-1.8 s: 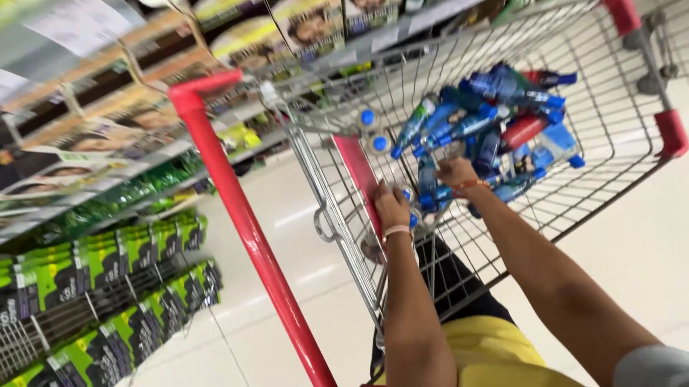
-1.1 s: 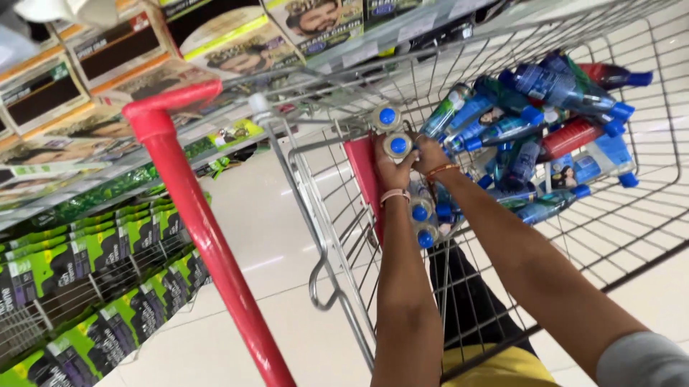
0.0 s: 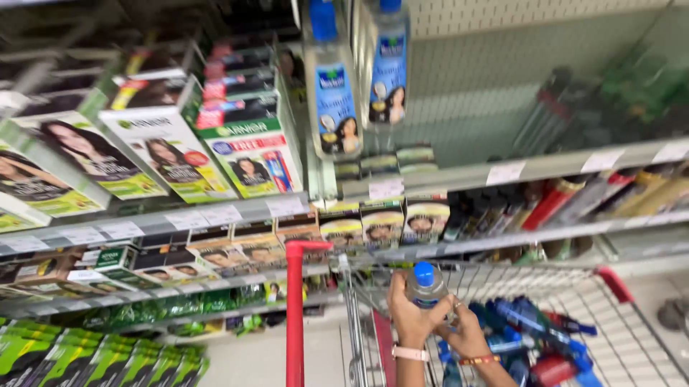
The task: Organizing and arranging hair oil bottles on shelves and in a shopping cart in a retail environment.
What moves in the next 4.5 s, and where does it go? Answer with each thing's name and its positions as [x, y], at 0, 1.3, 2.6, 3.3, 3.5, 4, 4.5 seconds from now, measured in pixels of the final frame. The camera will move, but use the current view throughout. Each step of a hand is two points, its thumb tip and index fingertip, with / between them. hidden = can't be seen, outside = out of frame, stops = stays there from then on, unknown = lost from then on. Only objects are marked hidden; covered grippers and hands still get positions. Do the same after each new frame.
clear jasmine hair oil bottle with blue cap: [426, 290] [404, 130] [397, 103] [376, 106] stops
clear jasmine hair oil bottle with blue cap: [436, 341] [436, 341] [436, 341] [436, 341] [436, 341] [436, 341] [427, 326]
left hand: [448, 294]/[418, 279] [414, 181]/[368, 141] [399, 164]/[373, 142] [384, 198]/[380, 186] [414, 275]/[412, 267] [419, 348]/[412, 336] [413, 342]/[418, 334]
right hand: [434, 326]/[444, 294] [405, 192]/[402, 164] [408, 164]/[431, 116] [446, 268]/[452, 248] [452, 317]/[451, 300] [460, 348]/[458, 332] [422, 360]/[422, 331]

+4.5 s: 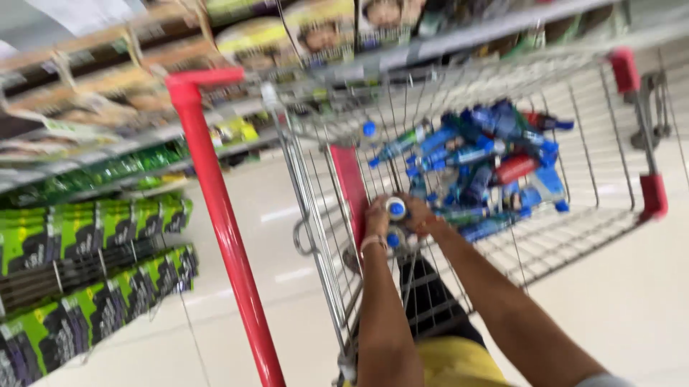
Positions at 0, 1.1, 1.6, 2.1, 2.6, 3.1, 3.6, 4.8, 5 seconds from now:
clear jasmine hair oil bottle with blue cap: [394, 210] [399, 201] hidden outside outside outside outside hidden hidden
left hand: [382, 204]/[387, 194] [410, 216]/[390, 183] [465, 123]/[409, 25] outside outside outside [403, 5]/outside outside outside
right hand: [392, 223]/[391, 195] [405, 217]/[400, 183] [475, 126]/outside outside outside outside outside outside outside

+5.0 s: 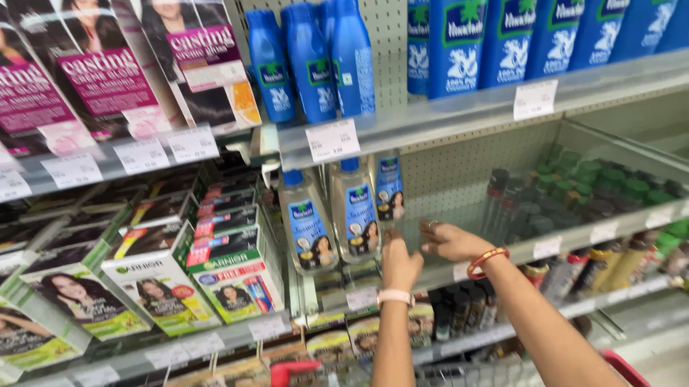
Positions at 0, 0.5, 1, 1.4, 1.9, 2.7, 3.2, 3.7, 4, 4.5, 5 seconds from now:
clear jasmine hair oil bottle with blue cap: hidden hidden outside outside outside outside [466, 373] [431, 299] [414, 248] [411, 219] [403, 204]
left hand: [413, 250]/[393, 226] [439, 296]/[444, 277] outside outside outside outside outside/[453, 361] [459, 362]/[399, 306] [447, 301]/[381, 253] [434, 269]/[384, 217] [400, 256]/[373, 222]
right hand: [426, 248]/[421, 222] [483, 345]/[483, 333] outside outside outside outside outside/[471, 384] [448, 330]/[442, 285] [431, 271]/[428, 231] [420, 240]/[425, 201] [411, 250]/[423, 195]

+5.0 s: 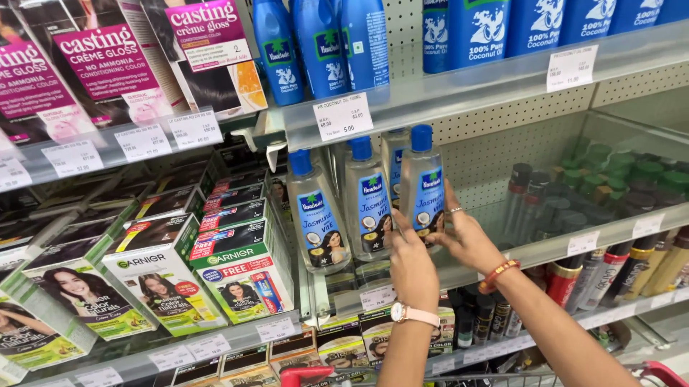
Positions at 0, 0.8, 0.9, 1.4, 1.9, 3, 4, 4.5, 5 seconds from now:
clear jasmine hair oil bottle with blue cap: [424, 188] [406, 186] [406, 185] [404, 180] [406, 181] [412, 176] stops
clear jasmine hair oil bottle with blue cap: [419, 374] [419, 374] [419, 374] [419, 374] [419, 374] [419, 374] [419, 374] [414, 318] [434, 319]
left hand: [420, 245]/[391, 208] [433, 258]/[414, 220] [440, 260]/[413, 220] [447, 253]/[407, 218] [447, 257]/[405, 221] [462, 384]/[458, 375] outside outside outside/[414, 379]
right hand: [432, 238]/[447, 179] [422, 224]/[434, 179] [420, 222]/[435, 179] [411, 220]/[431, 177] [412, 223]/[432, 181] outside outside/[441, 386] outside/[420, 371] outside

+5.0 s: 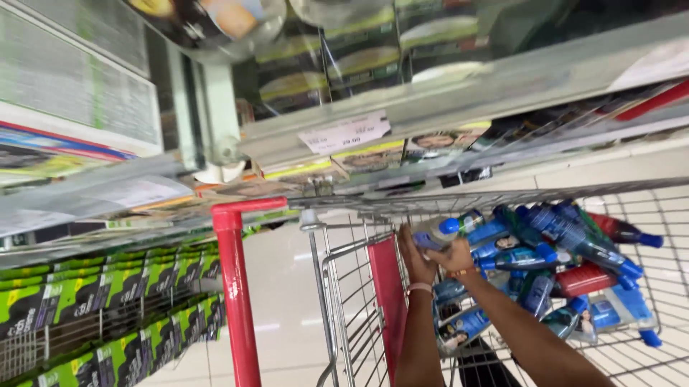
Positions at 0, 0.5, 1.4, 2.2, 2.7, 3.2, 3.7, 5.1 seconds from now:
clear jasmine hair oil bottle with blue cap: [434, 234] [457, 275] [479, 5] outside outside outside outside outside
left hand: [437, 250]/[408, 222] [443, 273]/[425, 259] [501, 84]/[402, 28] [436, 94]/[395, 35] [436, 120]/[414, 43] [439, 118]/[417, 35] [441, 90]/[341, 26] outside
right hand: [427, 250]/[431, 236] [456, 300]/[477, 277] [481, 75]/outside [457, 78]/outside [454, 61]/outside [450, 64]/outside [451, 54]/outside [452, 63]/outside

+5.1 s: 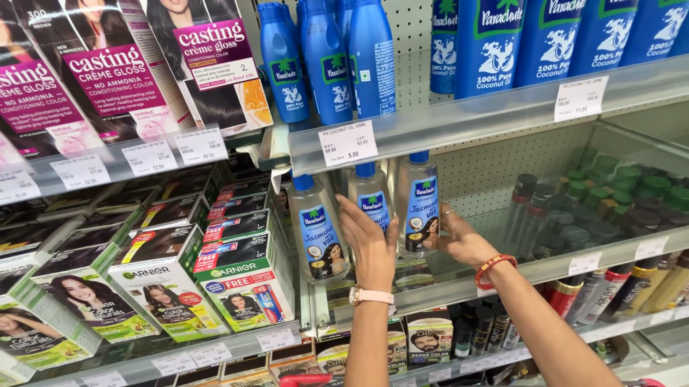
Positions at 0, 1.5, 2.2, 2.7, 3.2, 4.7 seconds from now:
clear jasmine hair oil bottle with blue cap: [419, 206] [403, 186] hidden hidden hidden hidden
left hand: [399, 217]/[338, 197] outside outside outside outside outside
right hand: [425, 247]/[422, 204] outside outside outside outside outside

